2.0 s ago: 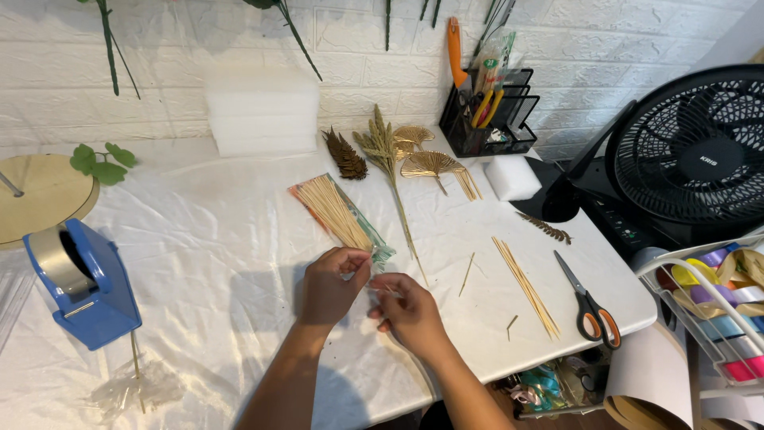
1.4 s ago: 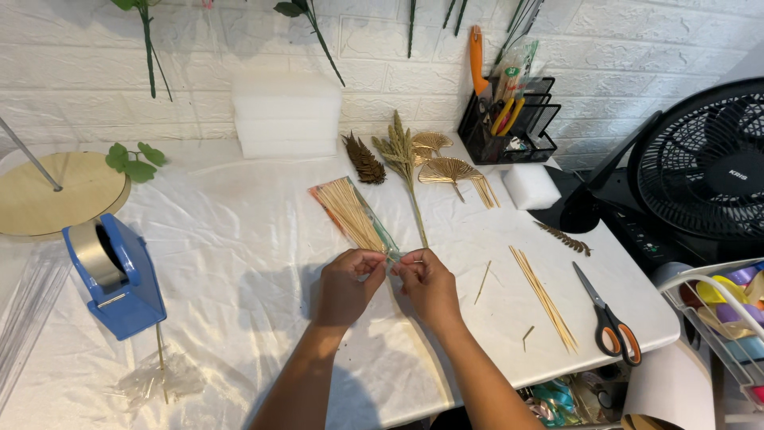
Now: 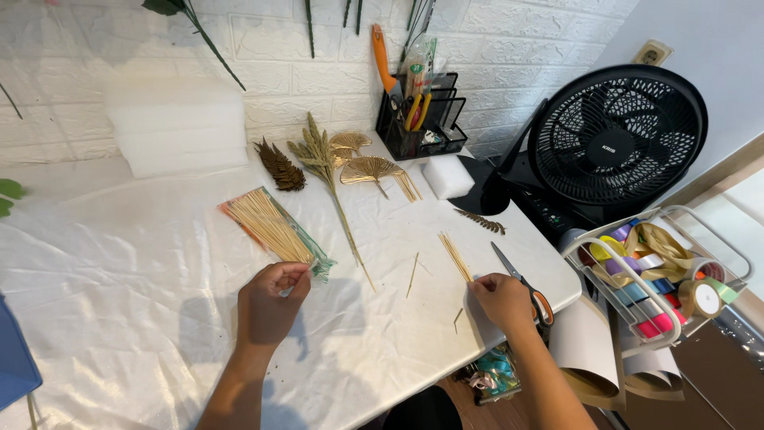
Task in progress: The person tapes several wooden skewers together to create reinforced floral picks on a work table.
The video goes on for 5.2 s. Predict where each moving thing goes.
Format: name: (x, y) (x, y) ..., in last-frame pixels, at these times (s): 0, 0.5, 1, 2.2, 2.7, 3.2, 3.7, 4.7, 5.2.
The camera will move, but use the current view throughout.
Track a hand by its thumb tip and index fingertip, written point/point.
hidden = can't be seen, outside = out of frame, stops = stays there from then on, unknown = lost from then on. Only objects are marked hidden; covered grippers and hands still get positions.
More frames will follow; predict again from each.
wooden skewer: (469, 278) (476, 256) (392, 316) (309, 278) (289, 256) hidden hidden hidden hidden
wooden skewer: hidden hidden hidden hidden hidden hidden (472, 279) (445, 264) (341, 293)
right hand: (475, 286)/(476, 287) (479, 273)/(475, 273) (387, 302)/(385, 298) (329, 311)/(332, 302) (314, 288)/(320, 288) (305, 277)/(304, 274) (479, 281)/(482, 286) (446, 271)/(441, 253) (373, 310)/(357, 299)

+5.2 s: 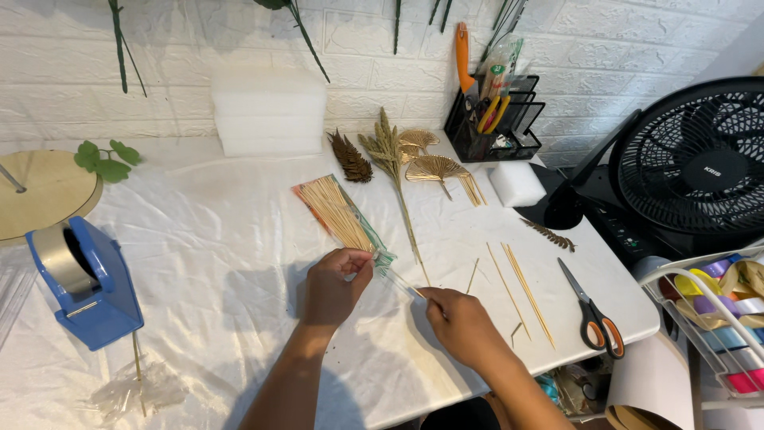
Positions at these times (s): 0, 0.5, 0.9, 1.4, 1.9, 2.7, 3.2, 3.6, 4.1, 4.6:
wooden skewer: (402, 283) (385, 284) (371, 267) (357, 263) (353, 241) hidden hidden hidden hidden hidden
wooden skewer: hidden hidden hidden hidden hidden (529, 295) (537, 278) (507, 271) (393, 291) (372, 292)
right hand: (432, 304)/(416, 292) (397, 315)/(408, 291) (377, 296)/(386, 286) (373, 298)/(371, 285) (364, 285)/(368, 281) (529, 304)/(534, 305) (541, 294)/(539, 295) (510, 286)/(506, 269) (418, 309)/(410, 305) (394, 321)/(403, 305)

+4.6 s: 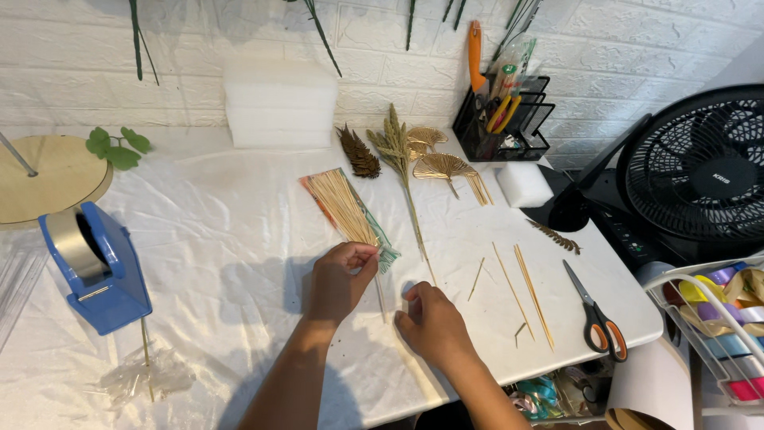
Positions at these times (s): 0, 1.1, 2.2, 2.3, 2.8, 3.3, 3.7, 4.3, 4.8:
wooden skewer: (378, 287) (370, 256) hidden hidden hidden hidden hidden hidden hidden
pair of wooden skewers: hidden hidden (533, 293) (531, 291) (515, 264) (405, 263) (394, 272) (436, 277) (412, 288)
left hand: (375, 258)/(377, 253) (370, 257)/(372, 252) (381, 257)/(380, 249) (379, 257)/(378, 248) (384, 260)/(384, 249) (402, 271)/(407, 268) (391, 265)/(391, 261) (379, 270)/(375, 253) (373, 262)/(374, 261)
right hand: (400, 316)/(409, 301) (371, 271)/(367, 266) (531, 303)/(538, 309) (530, 301)/(537, 306) (525, 269)/(519, 258) (409, 251)/(400, 252) (403, 269)/(403, 262) (469, 315)/(465, 308) (445, 323)/(443, 315)

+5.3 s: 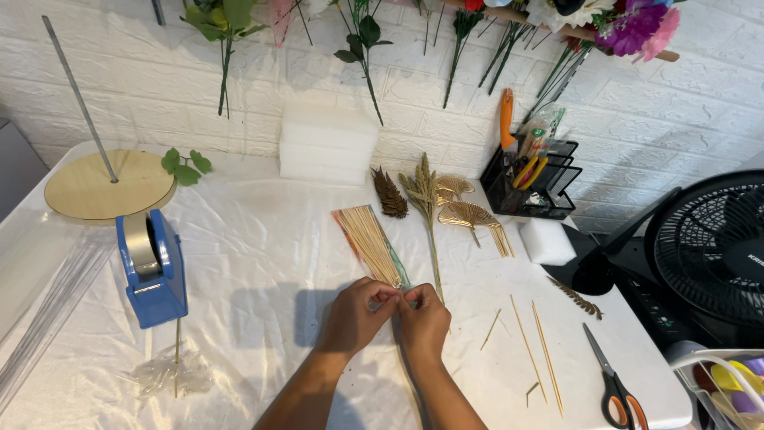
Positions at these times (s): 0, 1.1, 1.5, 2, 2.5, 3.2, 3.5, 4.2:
wooden skewer: (548, 356) (552, 350) (551, 355) (546, 335) (483, 339) (412, 314) (407, 300) (397, 290)
right hand: (402, 299)/(408, 306) (555, 352)/(560, 363) (551, 363)/(555, 370) (553, 344)/(544, 331) (484, 328)/(480, 310) (429, 328)/(413, 315) (413, 321)/(416, 304) (411, 327)/(412, 327)

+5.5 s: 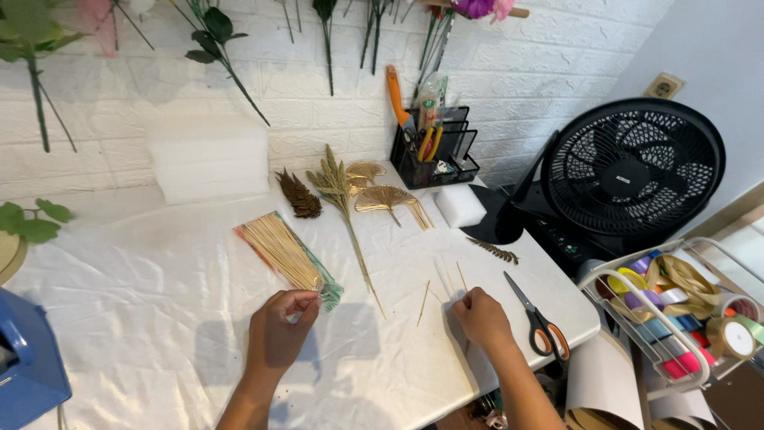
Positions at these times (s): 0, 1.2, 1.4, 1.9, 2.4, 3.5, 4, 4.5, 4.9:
wooden skewer: (455, 305) (335, 312) (335, 315) (336, 317) (330, 319) (333, 322) (332, 325) (338, 320) (330, 332)
left hand: (316, 302)/(317, 297) (328, 303)/(332, 302) (326, 305)/(330, 305) (323, 305)/(329, 315) (322, 310)/(321, 316) (320, 303)/(325, 310) (323, 304)/(326, 310) (331, 308)/(335, 309) (316, 314)/(317, 322)
right hand: (462, 304)/(467, 310) (339, 321)/(334, 326) (340, 323)/(336, 329) (341, 325)/(339, 329) (336, 326)/(333, 331) (339, 329)/(336, 333) (337, 332)/(337, 337) (348, 328)/(340, 332) (336, 336)/(331, 342)

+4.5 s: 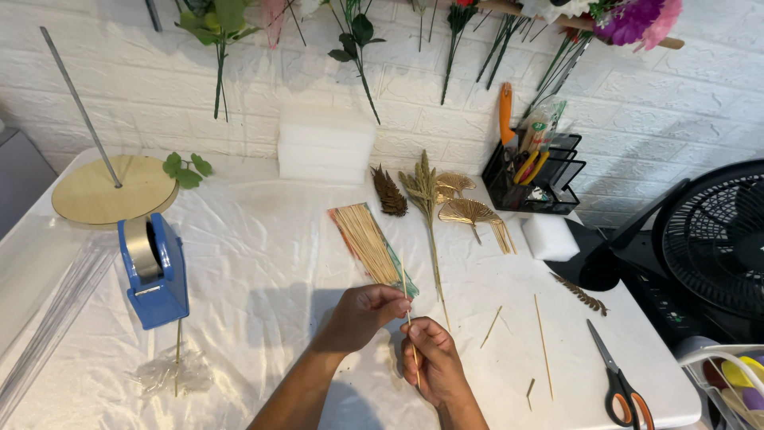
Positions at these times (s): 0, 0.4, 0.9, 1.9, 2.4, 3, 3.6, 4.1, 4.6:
wooden skewer: (408, 318) (397, 325) (388, 349) (387, 334) (383, 344) (376, 347) stops
left hand: (405, 304)/(407, 306) (391, 306)/(390, 314) (369, 321)/(369, 327) (345, 310)/(343, 306) (353, 314)/(355, 297) (344, 307)/(347, 306) (341, 312)/(344, 307) stops
right hand: (413, 328)/(405, 330) (401, 332)/(395, 337) (385, 342)/(382, 353) (391, 343)/(387, 343) (386, 344)/(384, 346) (378, 353)/(376, 355) stops

